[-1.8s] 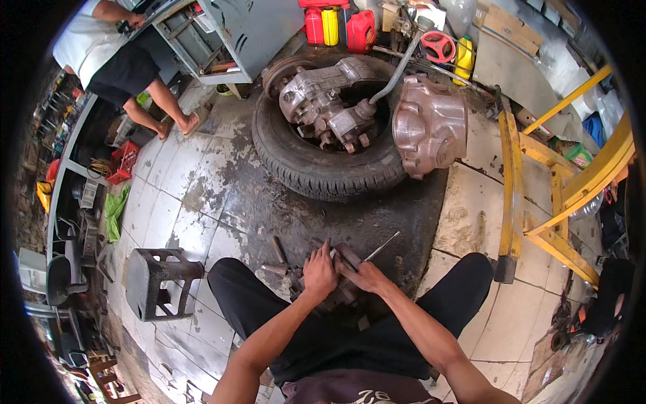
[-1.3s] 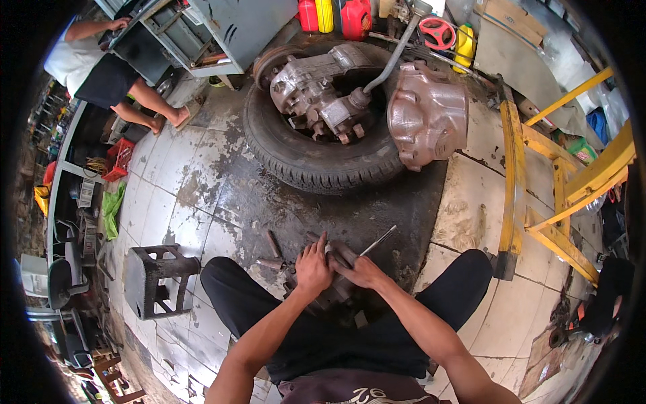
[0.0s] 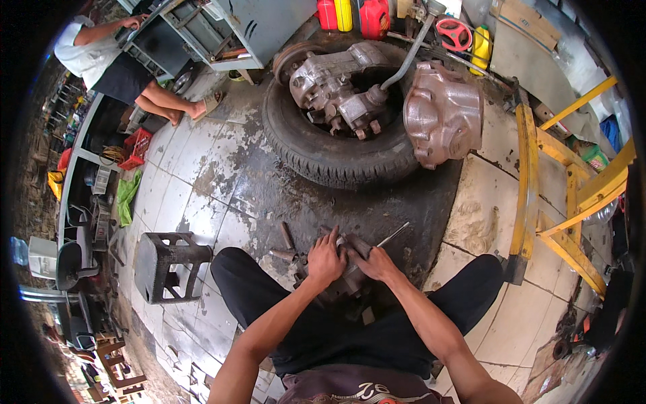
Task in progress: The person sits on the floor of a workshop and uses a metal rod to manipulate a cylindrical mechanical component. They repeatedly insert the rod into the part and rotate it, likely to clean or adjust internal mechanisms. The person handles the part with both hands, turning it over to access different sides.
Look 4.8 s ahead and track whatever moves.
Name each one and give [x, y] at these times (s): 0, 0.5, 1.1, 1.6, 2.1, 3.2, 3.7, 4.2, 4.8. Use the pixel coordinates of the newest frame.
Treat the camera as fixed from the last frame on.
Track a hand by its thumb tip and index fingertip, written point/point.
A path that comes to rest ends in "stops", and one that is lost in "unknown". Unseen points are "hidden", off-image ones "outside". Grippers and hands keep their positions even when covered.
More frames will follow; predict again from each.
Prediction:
right hand: [350, 252]/[351, 237] [351, 255]/[352, 235] [347, 262]/[351, 233] [344, 267]/[353, 238] [344, 273]/[350, 241] [351, 254]/[349, 253] [357, 255]/[350, 245] [367, 258]/[359, 252] [360, 253]/[356, 245]

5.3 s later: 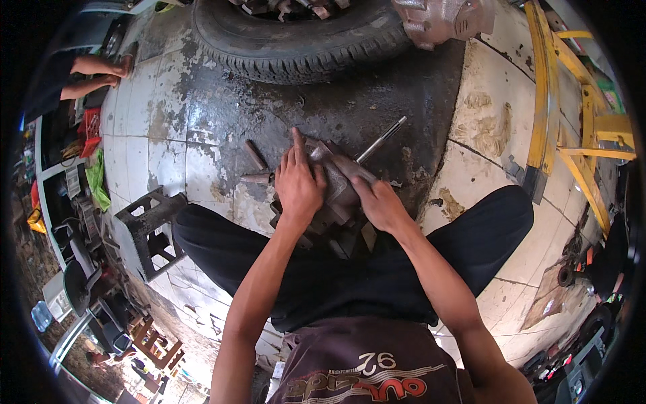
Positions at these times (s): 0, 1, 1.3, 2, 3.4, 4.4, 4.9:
rusty metal pipe: [352, 170] [425, 155] [423, 150] [412, 151] [430, 137] [353, 140] [344, 148]
left hand: [315, 166]/[291, 129] [352, 193]/[335, 168] [383, 209]/[365, 186] [378, 250]/[358, 221] [372, 200]/[357, 169] [312, 176]/[305, 170] [312, 162]/[307, 161]
right hand: [354, 171]/[344, 162] [425, 164]/[422, 155] [420, 161]/[422, 157] [407, 160]/[414, 167] [419, 153]/[450, 159] [350, 146]/[345, 138] [345, 158]/[333, 145]

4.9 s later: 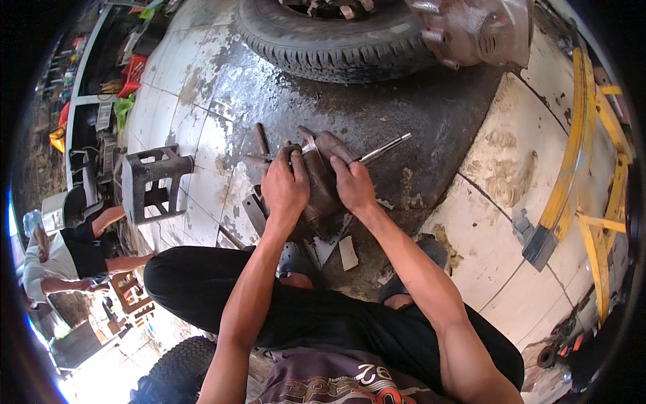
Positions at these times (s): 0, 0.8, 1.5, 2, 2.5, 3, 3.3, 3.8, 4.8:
rusty metal pipe: [335, 149] [318, 150] [325, 171] [324, 165] [319, 147] [319, 150] [321, 150] [333, 165] [323, 153]
left hand: [296, 154]/[295, 154] [289, 158]/[289, 154] [290, 158]/[289, 152] [297, 157]/[293, 148] [297, 153]/[292, 144] stops
right hand: [332, 160]/[326, 145] [315, 185]/[314, 165] [303, 197]/[319, 149] [300, 181]/[314, 140] [318, 157]/[325, 153] [323, 159]/[320, 148] [321, 158]/[321, 164] [329, 161]/[330, 169] [318, 161]/[318, 154]

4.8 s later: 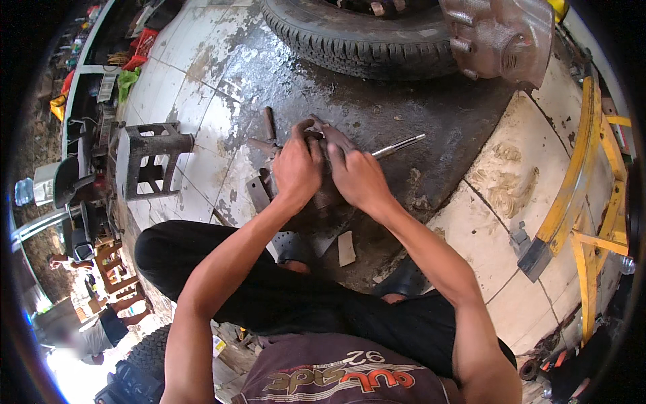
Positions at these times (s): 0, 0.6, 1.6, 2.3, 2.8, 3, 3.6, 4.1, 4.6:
rusty metal pipe: [339, 141] [344, 148] [338, 140] [335, 136] [372, 177] [382, 132] [380, 113] [384, 113] [369, 123]
left hand: [311, 140]/[305, 125] [310, 141]/[300, 120] [309, 137]/[299, 116] [309, 135]/[292, 115] [307, 135]/[302, 119] [310, 138]/[309, 130] [320, 133]/[305, 129] [352, 197]/[339, 171] [362, 211]/[355, 182]
right hand: [335, 149]/[333, 143] [335, 149]/[338, 157] [339, 149]/[334, 139] [335, 148]/[333, 139] [375, 157]/[390, 177] [391, 119]/[392, 140] [381, 111]/[370, 109] [391, 110]/[375, 105] [366, 128]/[355, 125]

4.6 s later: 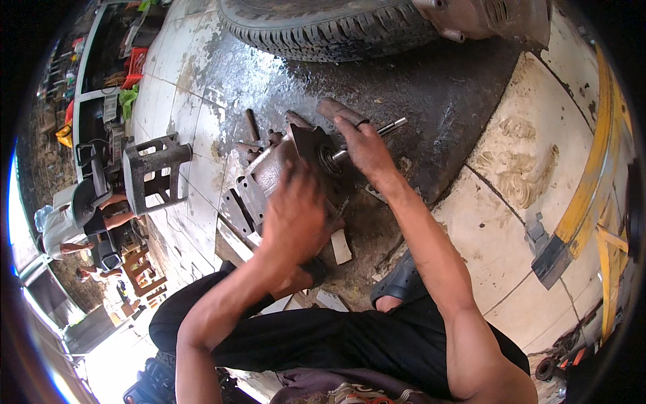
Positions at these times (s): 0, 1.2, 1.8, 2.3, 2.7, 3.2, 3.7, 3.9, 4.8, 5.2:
rusty metal pipe: [341, 113] [325, 133] [305, 134] [296, 128] [303, 142] [295, 124] [298, 134] [294, 146] [294, 132] [306, 132]
left hand: [335, 217]/[325, 185] [268, 171]/[261, 159] [280, 136]/[278, 130] [276, 137]/[271, 125] [276, 135]/[269, 122] [275, 134]/[267, 120] [269, 133]/[261, 115] stops
right hand: [336, 120]/[328, 118] [322, 136]/[314, 135] [306, 142]/[303, 133] [296, 145]/[296, 126] [291, 157]/[285, 125] [300, 144]/[287, 121] [303, 159]/[292, 128] [296, 165]/[291, 125] [293, 153]/[286, 127] [308, 146]/[295, 125]

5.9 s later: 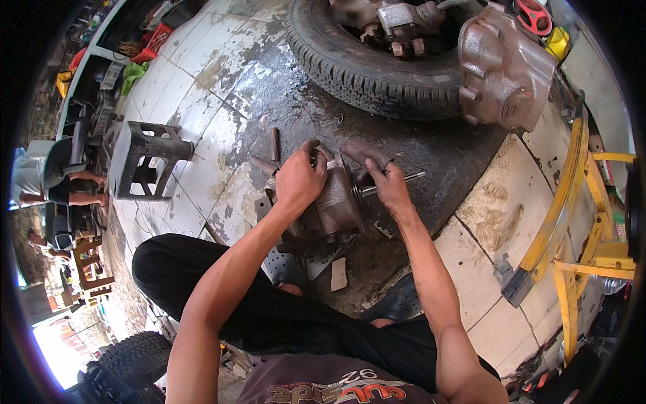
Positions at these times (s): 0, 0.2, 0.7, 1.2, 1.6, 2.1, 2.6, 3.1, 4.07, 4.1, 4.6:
rusty metal pipe: [364, 155] [353, 163] [347, 166] [348, 161] [352, 159] [351, 162] [346, 165] [335, 163] [349, 171] [349, 174] [340, 158]
right hand: [366, 158]/[357, 153] [354, 174]/[350, 164] [345, 168]/[332, 155] [348, 172]/[346, 167] [350, 165]/[347, 157] [350, 175]/[346, 166] [351, 170]/[338, 152] [346, 162]/[331, 151] [353, 180]/[342, 171] [354, 180]/[342, 169] [345, 154]/[343, 168]

